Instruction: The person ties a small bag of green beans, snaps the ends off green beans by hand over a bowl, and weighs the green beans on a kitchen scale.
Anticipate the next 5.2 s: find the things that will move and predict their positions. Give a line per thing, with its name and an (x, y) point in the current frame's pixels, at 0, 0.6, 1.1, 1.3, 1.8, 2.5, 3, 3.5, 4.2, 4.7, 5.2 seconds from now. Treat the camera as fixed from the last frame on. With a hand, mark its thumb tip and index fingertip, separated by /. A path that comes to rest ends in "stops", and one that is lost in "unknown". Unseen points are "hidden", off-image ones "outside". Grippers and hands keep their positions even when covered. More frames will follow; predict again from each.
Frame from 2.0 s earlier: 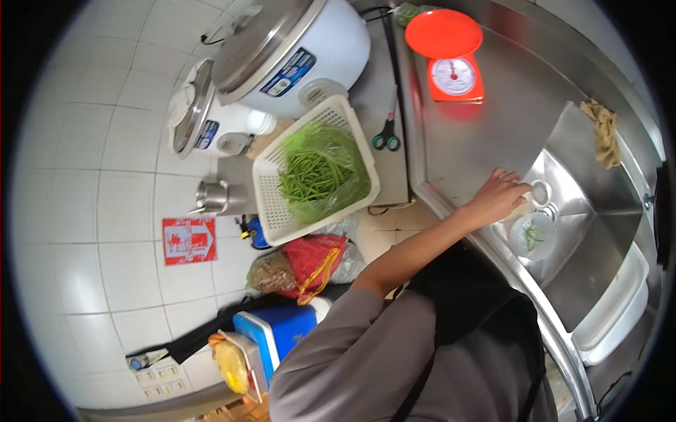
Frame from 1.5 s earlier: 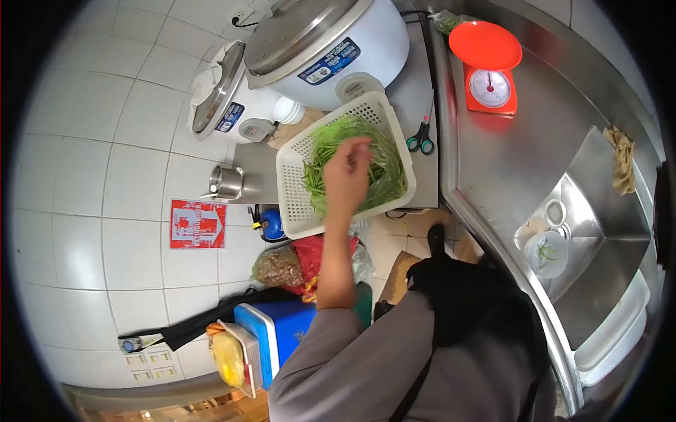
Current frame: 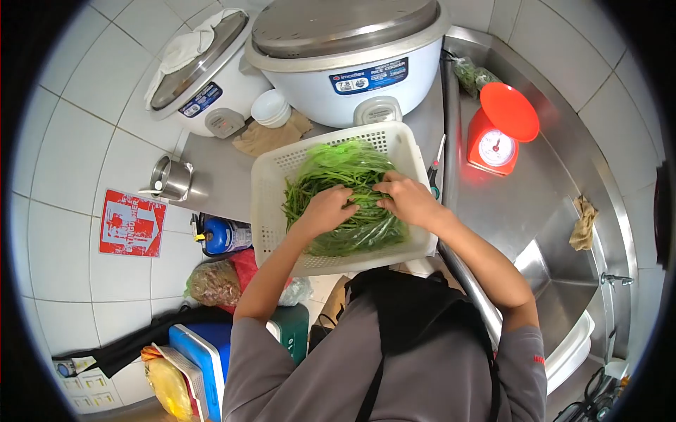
bunch of green beans: (357, 196) (370, 189) (501, 224) (500, 229) (482, 228) (514, 260) (493, 244) (503, 250) (492, 228) stops
left hand: (357, 208)/(346, 204) (367, 194)/(363, 188) (502, 231)/(493, 222) (504, 232)/(503, 240) (490, 232)/(487, 234) (516, 264)/(506, 270) (499, 249)/(500, 253) (505, 253)/(503, 261) (497, 214)/(503, 217) (498, 214)/(501, 214) (502, 230)/(503, 232)
right hand: (384, 200)/(379, 190) (389, 189)/(387, 188) (529, 229)/(525, 223) (519, 235)/(514, 234) (506, 259)/(504, 258) (532, 265)/(532, 259) (481, 298)/(486, 291) (528, 251)/(526, 244) (494, 253)/(486, 252) (494, 248)/(486, 249) (520, 248)/(521, 238)

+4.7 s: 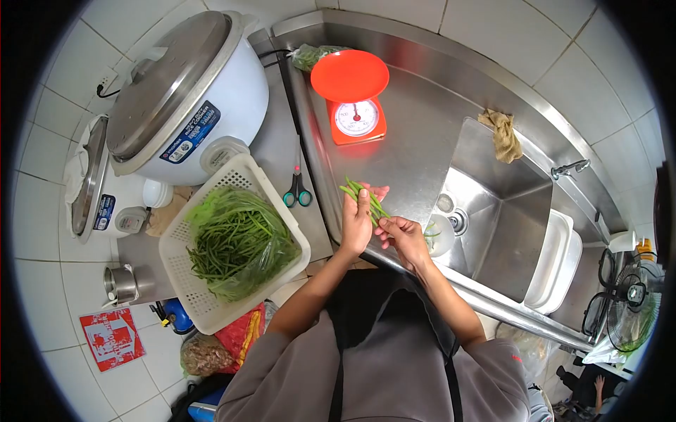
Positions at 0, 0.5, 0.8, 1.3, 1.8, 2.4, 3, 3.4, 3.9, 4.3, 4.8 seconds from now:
bunch of green beans: (367, 203) (374, 201) (391, 209) (398, 221) (400, 214) (404, 183) (368, 218) (353, 203) (165, 275) (238, 243) (241, 240)
left hand: (362, 189)/(369, 186) (381, 200)/(388, 199) (396, 212)/(403, 215) (404, 226)/(403, 234) (409, 211)/(413, 214) (410, 174)/(412, 175) (370, 203)/(372, 199) (364, 198)/(362, 208) (162, 256)/(180, 264) (243, 247)/(236, 240) (250, 247)/(243, 238)
right hand: (384, 220)/(378, 225) (412, 207)/(409, 196) (417, 208)/(410, 195) (416, 217)/(413, 217) (433, 227)/(435, 228) (433, 230)/(433, 221) (428, 244)/(425, 238) (445, 230)/(446, 228) (274, 223)/(265, 219) (263, 232)/(261, 226) (261, 231)/(257, 225)

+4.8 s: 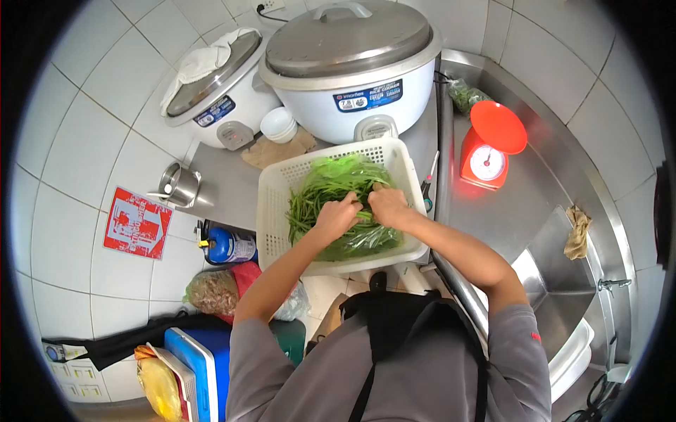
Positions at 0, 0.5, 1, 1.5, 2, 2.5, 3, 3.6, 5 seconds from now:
bunch of green beans: (355, 210) (327, 179) (345, 173) (378, 171) (407, 169) (508, 201) (510, 259) (518, 254) (509, 237)
left hand: (359, 221)/(357, 209) (338, 185)/(333, 186) (361, 178)/(355, 185) (387, 180)/(376, 182) (417, 172)/(412, 177) (510, 208)/(498, 212) (502, 262)/(498, 259) (521, 260)/(512, 265) (519, 237)/(513, 237)
right hand: (378, 212)/(377, 205) (363, 178)/(360, 170) (393, 170)/(389, 148) (416, 179)/(415, 170) (428, 167)/(423, 167) (527, 213)/(525, 207) (510, 276)/(511, 274) (527, 268)/(524, 266) (522, 284)/(517, 284)

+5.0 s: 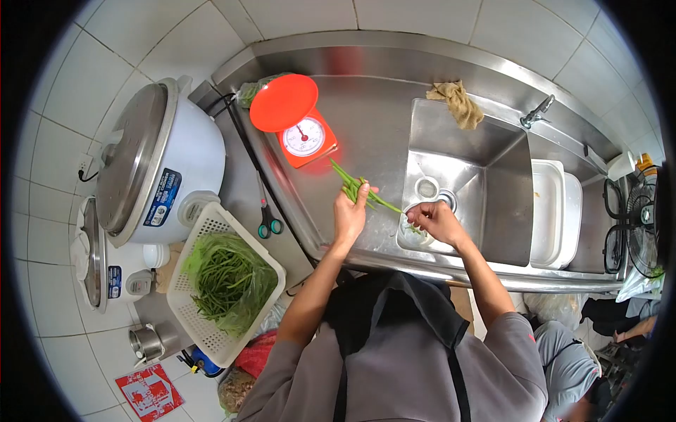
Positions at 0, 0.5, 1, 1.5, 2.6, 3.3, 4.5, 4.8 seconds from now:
bunch of green beans: (359, 191) (369, 201) (372, 200) (392, 201) (379, 201) (377, 201) stops
left hand: (366, 183)/(365, 185) (367, 188)/(374, 191) (378, 187)/(383, 193) (396, 191)/(399, 197) (379, 189)/(386, 195) (388, 193)/(392, 195) (381, 184)/(386, 187) (384, 194)/(392, 194)
right hand: (413, 215)/(410, 218) (413, 209)/(411, 211) (425, 216)/(420, 208) (426, 222)/(429, 218) (421, 219)/(421, 216) (412, 212)/(403, 201) (424, 193)/(418, 196) (422, 218)/(423, 215)

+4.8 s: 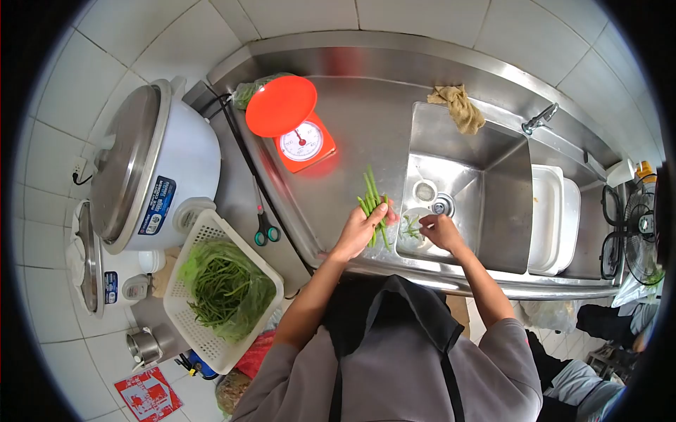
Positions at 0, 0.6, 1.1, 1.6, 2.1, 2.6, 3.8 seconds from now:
bunch of green beans: (374, 208) (382, 219) (388, 217) (392, 213) (395, 221) (396, 217) (379, 221)
left hand: (385, 205)/(392, 204) (395, 226)/(395, 232) (396, 224)/(395, 233) (396, 221)/(401, 223) (399, 228)/(402, 231) (400, 227)/(403, 230) (378, 203)/(386, 199)
right hand: (422, 226)/(422, 222) (396, 221)/(397, 217) (406, 214)/(411, 211) (429, 213)/(428, 211) (423, 213)/(422, 206) (436, 198)/(432, 193) (399, 244)/(396, 243)

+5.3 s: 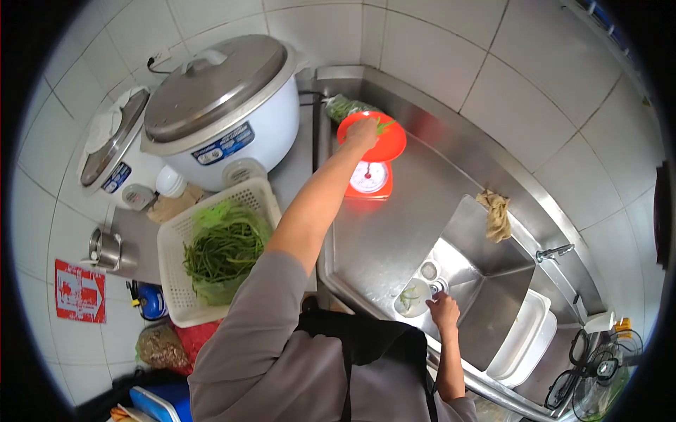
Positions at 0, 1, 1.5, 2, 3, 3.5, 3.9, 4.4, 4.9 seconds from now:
bunch of green beans: (378, 128) (366, 140) stops
bunch of green beans: hidden hidden hidden hidden (209, 254) (209, 237) (252, 227) (267, 236) (331, 245)
left hand: (381, 141)/(370, 131) (244, 263)/(243, 258) (249, 258)/(247, 247) (211, 246)/(212, 236) (213, 256)/(223, 256) (212, 238)/(221, 240) (250, 235)/(261, 235) (268, 247)/(282, 248) (331, 258)/(339, 263)
right hand: (427, 303)/(435, 298) (378, 241)/(380, 240) (311, 253)/(314, 251) (285, 257)/(285, 251) (293, 234)/(292, 229) (435, 286)/(435, 285) (423, 260)/(424, 258) (275, 228)/(274, 240) (356, 214)/(335, 211)

